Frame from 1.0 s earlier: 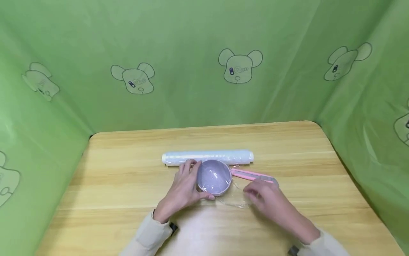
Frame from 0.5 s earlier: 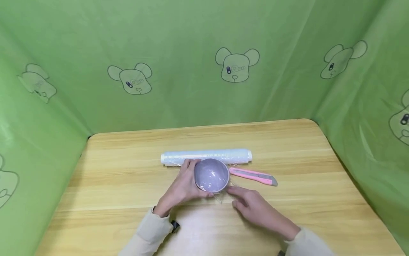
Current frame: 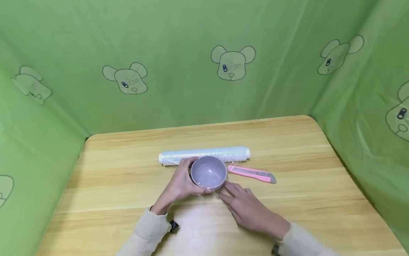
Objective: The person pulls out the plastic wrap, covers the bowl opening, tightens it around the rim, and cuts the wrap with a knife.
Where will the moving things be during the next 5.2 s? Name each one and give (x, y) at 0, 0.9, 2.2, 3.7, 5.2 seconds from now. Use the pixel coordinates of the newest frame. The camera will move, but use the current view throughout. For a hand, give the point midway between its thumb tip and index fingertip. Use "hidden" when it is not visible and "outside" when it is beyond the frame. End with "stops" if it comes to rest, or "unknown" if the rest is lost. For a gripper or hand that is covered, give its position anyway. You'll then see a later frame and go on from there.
small purple bowl: (209, 173) (208, 178) (208, 178) (207, 178) (205, 183)
left hand: (213, 174) (213, 177) (190, 196) (204, 182) (202, 184)
right hand: (231, 197) (244, 189) (224, 176) (220, 177) (219, 179)

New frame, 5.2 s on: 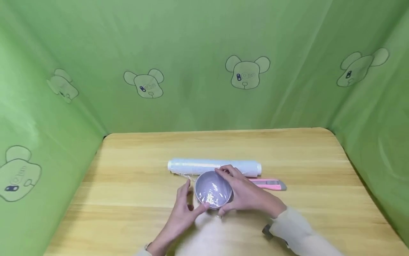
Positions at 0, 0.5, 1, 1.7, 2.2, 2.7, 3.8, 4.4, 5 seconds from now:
small purple bowl: (213, 189) (214, 189) (205, 189) (195, 180) (195, 174) stops
roll of plastic wrap: (215, 167) (215, 168) (220, 160) (221, 161) (228, 160) (227, 160) (233, 163) stops
pink and gray utility knife: (263, 183) (263, 183) (263, 183) (263, 183) (263, 183) (263, 183) (266, 198) (275, 190) (281, 171)
left hand: (210, 190) (224, 187) (214, 187) (202, 179) (203, 173) stops
right hand: (228, 186) (258, 167) (260, 169) (257, 178) (261, 183) (256, 178) (279, 177) (283, 176) (302, 160)

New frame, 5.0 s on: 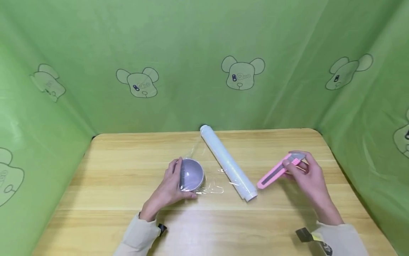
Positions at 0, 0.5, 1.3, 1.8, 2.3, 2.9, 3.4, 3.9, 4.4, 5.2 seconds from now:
pink and gray utility knife: (281, 170) (263, 172) (261, 175) (257, 173) (249, 173) (227, 154) (213, 141) (216, 142) (215, 141) (221, 141)
left hand: (199, 175) (199, 175) (199, 175) (199, 176) (198, 175) (198, 176) (199, 151) (207, 146) (204, 147) (207, 144)
right hand: (295, 159) (278, 171) (271, 177) (265, 177) (257, 178) (238, 160) (223, 144) (224, 146) (222, 146) (227, 145)

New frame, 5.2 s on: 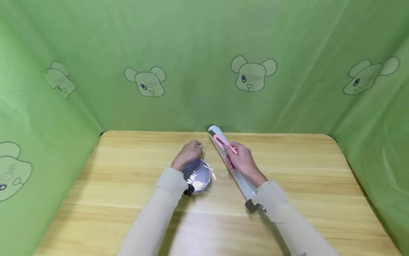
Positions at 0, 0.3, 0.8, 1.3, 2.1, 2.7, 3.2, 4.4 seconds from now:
left hand: (213, 146) (216, 151) (215, 167) (216, 166) (218, 165) (219, 146) stops

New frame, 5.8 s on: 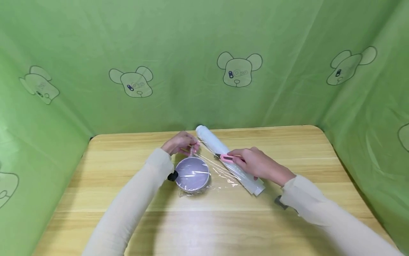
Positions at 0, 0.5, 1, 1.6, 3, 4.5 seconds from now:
pink and gray utility knife: (241, 160) (252, 170) (270, 184) (291, 196) (277, 179) hidden
left hand: (208, 144) (208, 144) (207, 143) (205, 143) (202, 137) (204, 174)
right hand: (240, 157) (252, 166) (266, 179) (290, 193) (284, 181) (269, 172)

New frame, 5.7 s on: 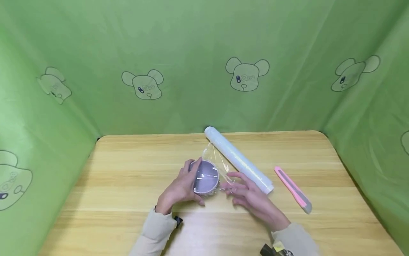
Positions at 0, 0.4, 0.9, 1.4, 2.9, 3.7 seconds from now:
left hand: (213, 178) (212, 177) (216, 176) (218, 173) (219, 170) (218, 179)
right hand: (239, 180) (238, 175) (236, 181) (234, 182) (226, 181) (238, 160)

